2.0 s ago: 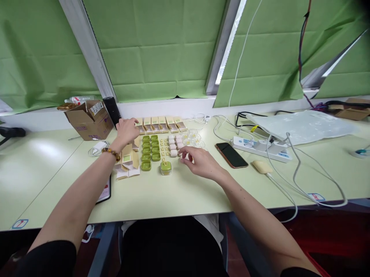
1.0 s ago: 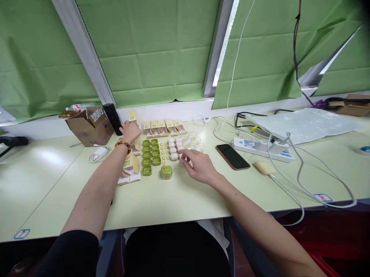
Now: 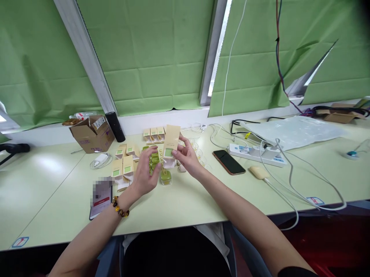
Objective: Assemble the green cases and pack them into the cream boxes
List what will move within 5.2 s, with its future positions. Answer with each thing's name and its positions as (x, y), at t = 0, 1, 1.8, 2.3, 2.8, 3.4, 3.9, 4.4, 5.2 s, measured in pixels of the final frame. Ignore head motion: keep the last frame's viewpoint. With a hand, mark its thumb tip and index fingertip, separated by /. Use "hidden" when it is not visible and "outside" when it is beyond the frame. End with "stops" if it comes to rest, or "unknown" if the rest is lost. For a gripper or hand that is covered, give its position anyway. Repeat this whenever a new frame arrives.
cream cardboard box: (171, 143) (153, 158) (145, 148) (155, 153) (160, 151) (159, 154) (163, 152) (159, 151) (159, 152)
left hand: (160, 165)/(159, 151) (152, 169)/(150, 168) (144, 155)/(145, 149) (152, 156)/(148, 152) (159, 167)/(155, 152) (159, 164)/(157, 158) (165, 174)/(159, 152) (159, 166)/(155, 156) (158, 164)/(155, 159)
right hand: (173, 151)/(176, 137) (169, 161)/(171, 146) (170, 163)/(173, 147) (168, 165)/(159, 157) (167, 164)/(165, 153) (164, 166)/(163, 156) (166, 161)/(166, 153) (165, 165)/(162, 157) (163, 168)/(161, 160)

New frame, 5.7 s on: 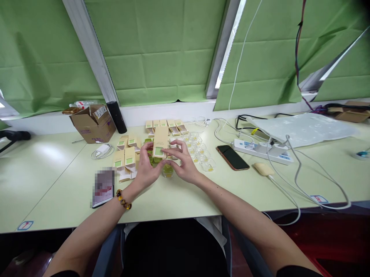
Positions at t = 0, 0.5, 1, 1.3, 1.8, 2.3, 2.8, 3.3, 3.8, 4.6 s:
cream cardboard box: (161, 142) (152, 142) (163, 159) (165, 167) (164, 171) stops
assembled green and clear case: (167, 170) (167, 168) (180, 166) (181, 168) (181, 168) (181, 164) (164, 157) (164, 158) (167, 162) (165, 168)
left hand: (166, 159)/(154, 144) (154, 153)/(142, 139) (161, 166)/(161, 150) (159, 173)/(163, 162) (152, 163)/(161, 152) (159, 161)/(161, 164) (165, 163)/(164, 165) (162, 164)/(163, 162) (157, 166)/(165, 155) (157, 167)/(166, 155)
right hand: (167, 160)/(161, 151) (167, 171)/(163, 152) (184, 173)/(181, 167) (184, 169)/(175, 161) (186, 166)/(180, 165) (183, 169)/(180, 164) (168, 160)/(164, 149) (167, 162)/(162, 151) (168, 167)/(169, 160) (167, 166)/(168, 169)

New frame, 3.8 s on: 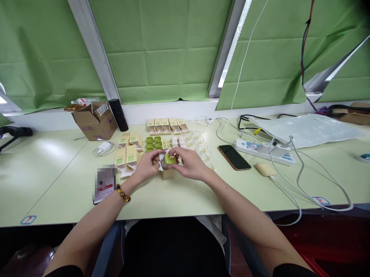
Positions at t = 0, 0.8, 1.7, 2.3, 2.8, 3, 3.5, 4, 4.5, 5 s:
left hand: (158, 164)/(166, 153) (158, 165)/(167, 154) (160, 161)/(161, 152) (162, 163)/(164, 160) (160, 165)/(164, 162) (157, 165)/(164, 162) (163, 165)/(165, 165) (165, 166)/(166, 162) (156, 158)/(159, 155) (157, 158)/(160, 154)
right hand: (170, 166)/(171, 159) (168, 165)/(169, 168) (174, 160)/(176, 152) (171, 164)/(172, 157) (171, 167)/(171, 162) (171, 167)/(172, 164) (171, 168)/(171, 169) (169, 165)/(171, 160) (175, 173)/(182, 165) (178, 167)/(184, 163)

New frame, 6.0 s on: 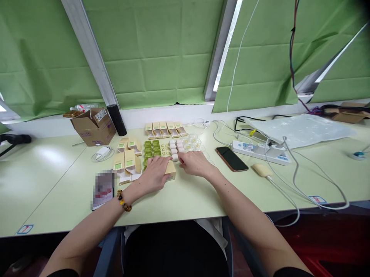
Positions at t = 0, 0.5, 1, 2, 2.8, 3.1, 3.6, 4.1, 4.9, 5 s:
cream cardboard box: (171, 171) (143, 122) (138, 128) stops
green case lid: hidden (148, 170) (148, 170) (148, 170) hidden hidden hidden (156, 144) (153, 149) (154, 150)
left hand: (170, 175)/(173, 160) (143, 127)/(145, 118) (142, 134)/(140, 127) (144, 136)/(141, 131) (152, 158)/(151, 156) (158, 169)/(149, 162) (156, 168)/(155, 161) (154, 146)/(156, 144) (149, 149)/(156, 151) (150, 150)/(156, 151)
right hand: (183, 164)/(182, 162) (181, 165)/(181, 163) (176, 169)/(177, 168) (171, 170)/(170, 168) (162, 182)/(166, 181) (161, 181)/(166, 181) (162, 180)/(167, 182) (165, 173)/(167, 174) stops

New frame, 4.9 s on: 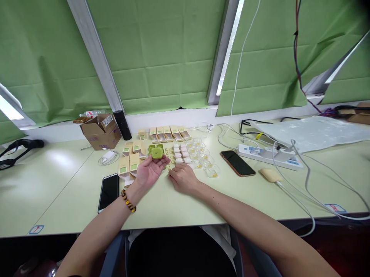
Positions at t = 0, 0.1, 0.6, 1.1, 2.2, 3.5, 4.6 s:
green case lid: (157, 153) (158, 154) (164, 157) (166, 159) (159, 159) (171, 166) (171, 168)
small pale yellow plastic insert: hidden hidden (170, 170) hidden (178, 159) (175, 162) (172, 162)
left hand: (153, 153)/(161, 155) (154, 154)/(160, 155) (166, 163)/(161, 152) (167, 165)/(164, 154) (160, 159)/(161, 151) (168, 163)/(173, 159) (170, 163)/(173, 162)
right hand: (170, 176)/(172, 178) (170, 176)/(173, 178) (172, 175)/(172, 174) (173, 169)/(172, 170) (181, 159)/(180, 161) (175, 167)/(175, 169) (175, 166)/(171, 165)

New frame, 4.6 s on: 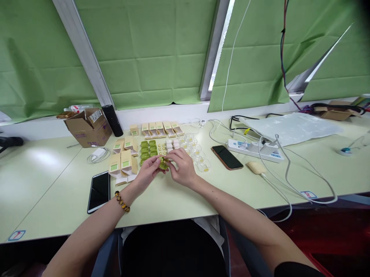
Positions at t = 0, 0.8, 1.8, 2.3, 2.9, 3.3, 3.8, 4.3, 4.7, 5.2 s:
left hand: (162, 159)/(166, 159) (160, 158)/(163, 162) (162, 162)/(165, 153) (163, 165)/(167, 160) (165, 166)/(169, 159) (165, 162)/(166, 155) (165, 164)/(160, 153) (163, 162)/(161, 163) (158, 157)/(156, 155) (163, 165)/(164, 154)
right hand: (168, 162)/(164, 161) (167, 164)/(162, 163) (169, 158)/(166, 159) (168, 161)/(166, 163) (168, 161)/(165, 165) (169, 161)/(166, 161) (164, 165)/(164, 154) (164, 167)/(163, 157) (166, 164)/(165, 154) (167, 164)/(165, 152)

